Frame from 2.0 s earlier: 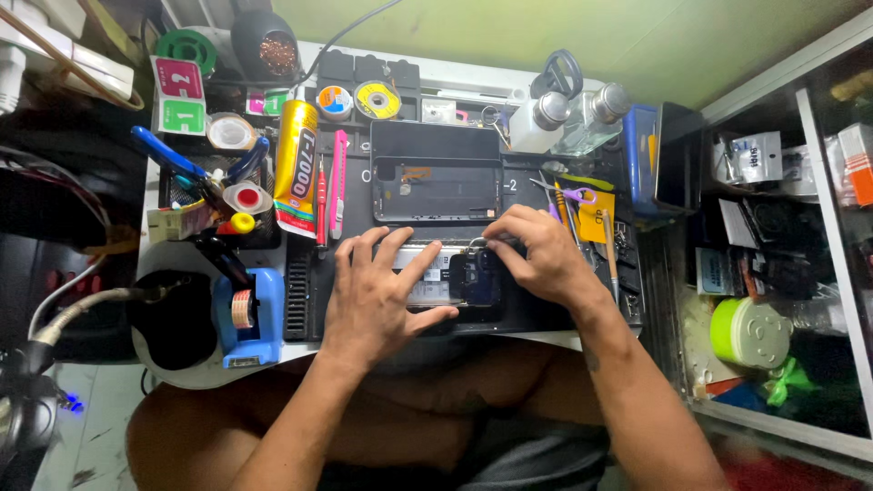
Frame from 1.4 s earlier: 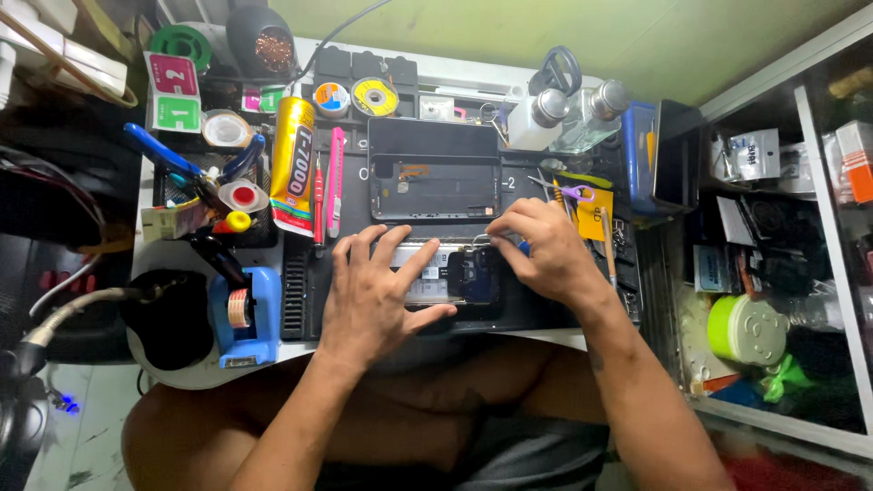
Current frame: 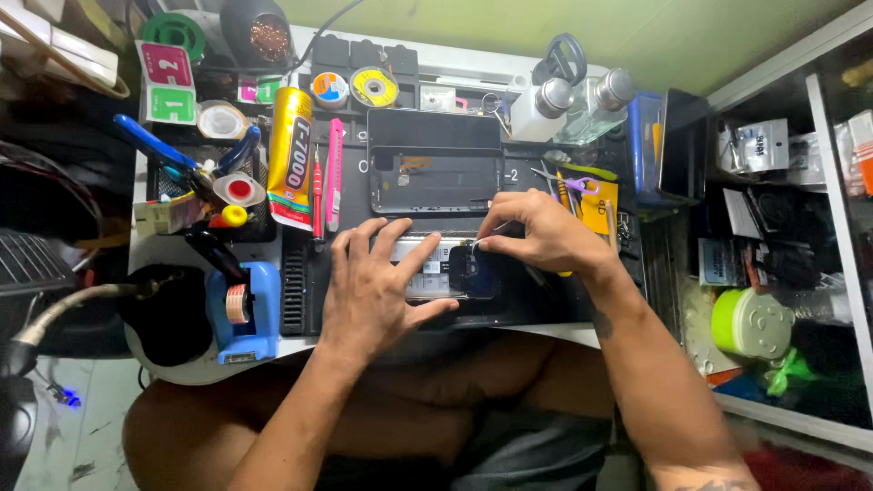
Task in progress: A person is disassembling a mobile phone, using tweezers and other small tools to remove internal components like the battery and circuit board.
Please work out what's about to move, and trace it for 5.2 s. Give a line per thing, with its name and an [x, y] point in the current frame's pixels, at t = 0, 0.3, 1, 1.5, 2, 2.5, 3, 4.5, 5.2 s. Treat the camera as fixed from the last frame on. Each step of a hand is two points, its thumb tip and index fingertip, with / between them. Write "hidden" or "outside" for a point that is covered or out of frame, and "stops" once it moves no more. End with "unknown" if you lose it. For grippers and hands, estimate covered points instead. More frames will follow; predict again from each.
curved metal tweezers: [496, 229] [497, 227] [498, 228] [543, 222] [528, 206] stops
black precision screwdriver: [533, 273] [533, 273] [533, 273] [533, 273] [568, 254] [538, 256] [536, 256] [502, 252] [503, 254]
right hand: [480, 241]/[479, 243] [475, 245]/[479, 244] [481, 243]/[482, 241] [535, 229]/[537, 218] [553, 255]/[561, 251] [539, 264]/[536, 255] [521, 266]/[518, 259] [494, 257]/[465, 226] [494, 257]/[463, 225]

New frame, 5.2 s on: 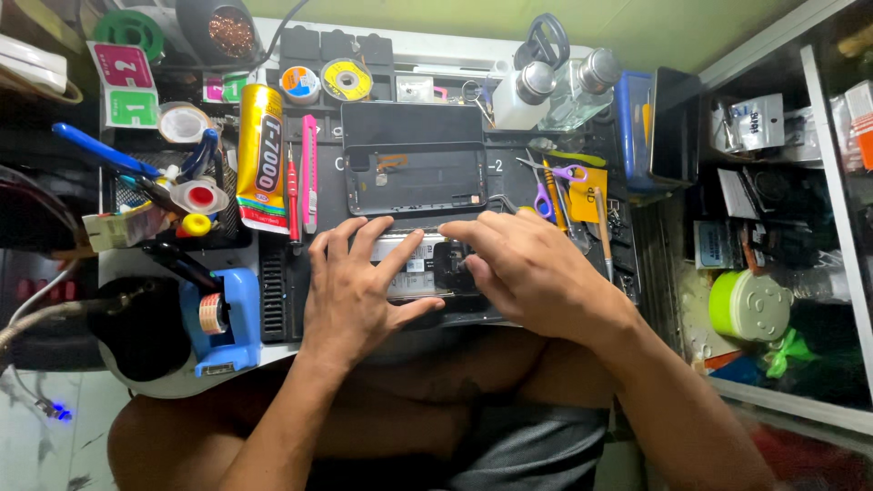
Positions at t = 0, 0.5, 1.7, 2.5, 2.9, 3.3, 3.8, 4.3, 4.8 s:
black precision screwdriver: [468, 261] [465, 260] [472, 260] [474, 261] [475, 260] [481, 257] [501, 251] [481, 263] [486, 249]
right hand: [472, 257]/[438, 225] [473, 256]/[441, 223] [476, 268]/[440, 226] [473, 268]/[442, 228] [463, 265]/[446, 219] [473, 262]/[445, 218] [485, 251]/[469, 208] [478, 268]/[447, 232] [482, 252]/[466, 237]

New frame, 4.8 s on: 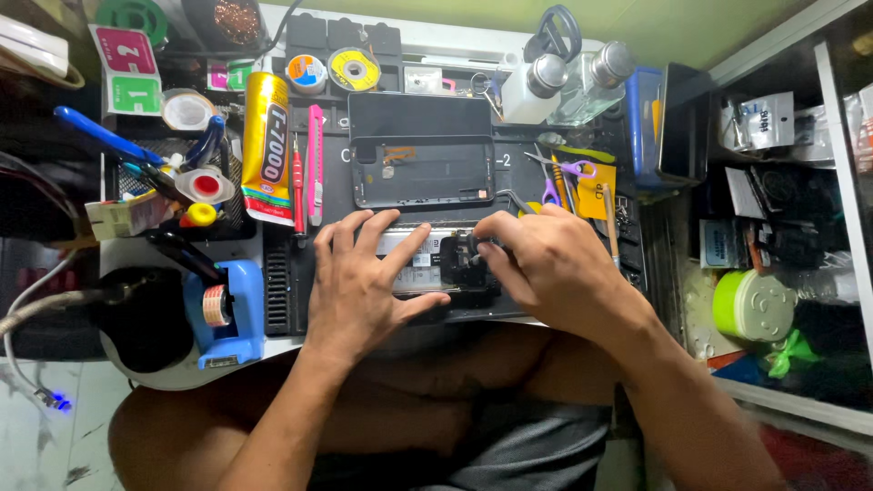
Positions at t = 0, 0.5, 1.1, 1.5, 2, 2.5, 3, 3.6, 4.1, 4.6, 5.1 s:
black precision screwdriver: [494, 245] [491, 245] [503, 252] [515, 244] [581, 228] [580, 248] [548, 252] [537, 265] stops
black motherboard cover plate: [464, 262] [464, 262] [464, 262] [464, 262] [464, 262] [464, 262] [477, 255] [460, 205] [411, 230] [467, 265] [475, 276]
left hand: [441, 297]/[428, 230] [442, 297]/[428, 228] [463, 295]/[449, 230] [459, 286]/[449, 239] [422, 228]/[421, 229] [410, 198]/[408, 180] [454, 238]/[445, 237] [439, 192]/[440, 197] [378, 214]/[382, 214] [432, 236]/[442, 236] [462, 286]/[462, 277]
right hand: [489, 249]/[473, 234] [484, 251]/[468, 229] [480, 254]/[467, 213] [498, 246]/[486, 206] [577, 220]/[589, 189] [581, 254]/[587, 250] [545, 261]/[552, 269] [542, 263]/[549, 262] [519, 266]/[526, 253] [484, 273]/[481, 238] [505, 300]/[495, 284]

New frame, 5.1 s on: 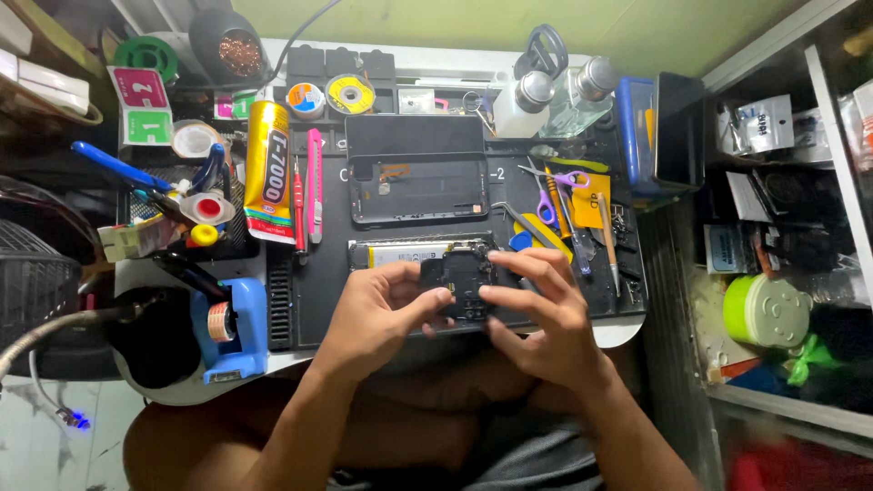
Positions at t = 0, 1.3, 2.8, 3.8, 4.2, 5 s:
curved metal tweezers: [527, 226] hidden [516, 217] [513, 218] [493, 247] [480, 248]
black motherboard cover plate: [458, 285] [430, 189] stops
left hand: [448, 296]/[450, 287] [387, 253]/[371, 247] [431, 310]/[404, 241] [431, 311]/[404, 239] [444, 317]/[428, 252] [457, 305]/[460, 257]
right hand: [490, 308]/[476, 292] [443, 215]/[446, 189] [521, 230]/[530, 224] [522, 226]/[515, 215] [507, 251]/[499, 244] [489, 248]/[483, 243]

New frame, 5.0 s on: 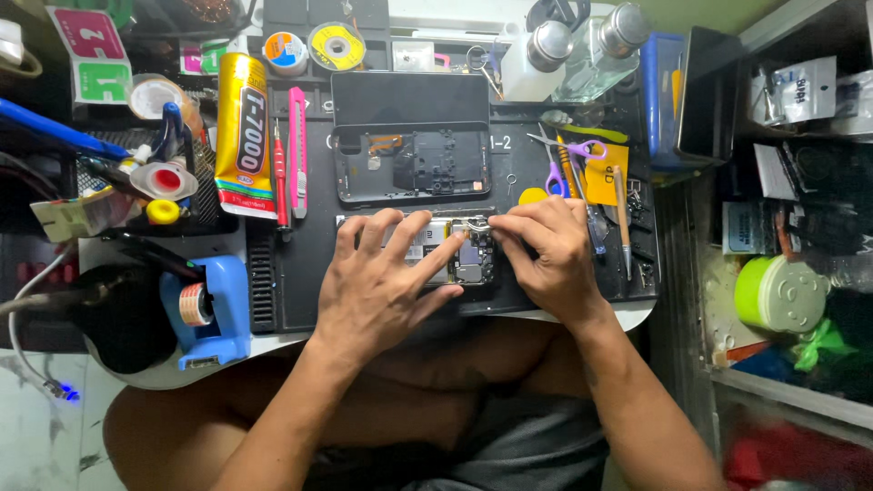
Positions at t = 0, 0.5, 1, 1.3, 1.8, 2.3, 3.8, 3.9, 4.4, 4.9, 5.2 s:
curved metal tweezers: [484, 226] [481, 227] [481, 230] [480, 228] [477, 232] [497, 228] [482, 152] [481, 148] [526, 185] [522, 244] [520, 253]
tiny camera module: hidden hidden hidden hidden [467, 225] [473, 224] [463, 146] [462, 148] [464, 167] stops
right hand: [495, 226]/[488, 221] [491, 227]/[486, 224] [491, 228]/[486, 225] [491, 227]/[486, 222] [489, 230]/[482, 227] [490, 228]/[485, 220] [491, 153]/[493, 148] [491, 148]/[490, 145] [524, 188]/[519, 176] [529, 252]/[527, 241] [530, 260]/[529, 249]

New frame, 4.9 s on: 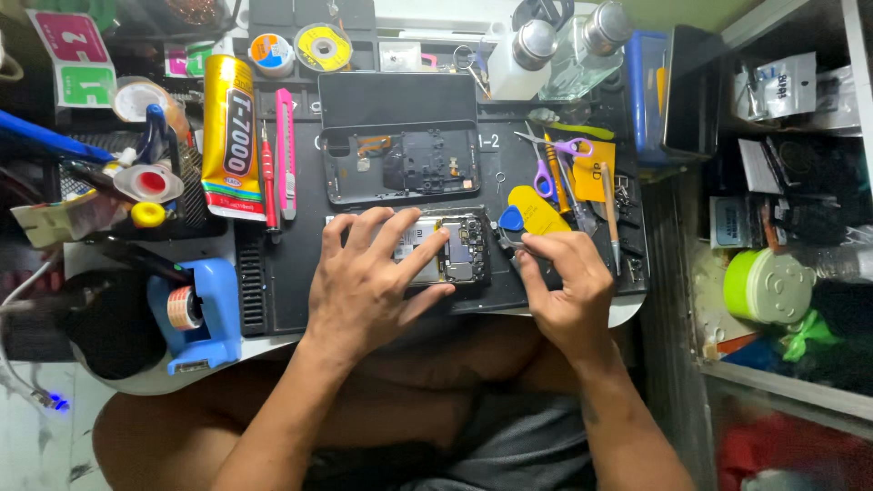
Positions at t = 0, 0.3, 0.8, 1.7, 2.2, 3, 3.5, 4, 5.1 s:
curved metal tweezers: [514, 243] [513, 252] [496, 253] [494, 251] stops
left hand: [446, 287]/[445, 234] [446, 286]/[448, 234] [447, 286]/[448, 235] [448, 288]/[457, 247] stops
right hand: [521, 250]/[519, 239] [522, 258]/[521, 247] [507, 257]/[499, 250] [504, 253]/[498, 249] stops

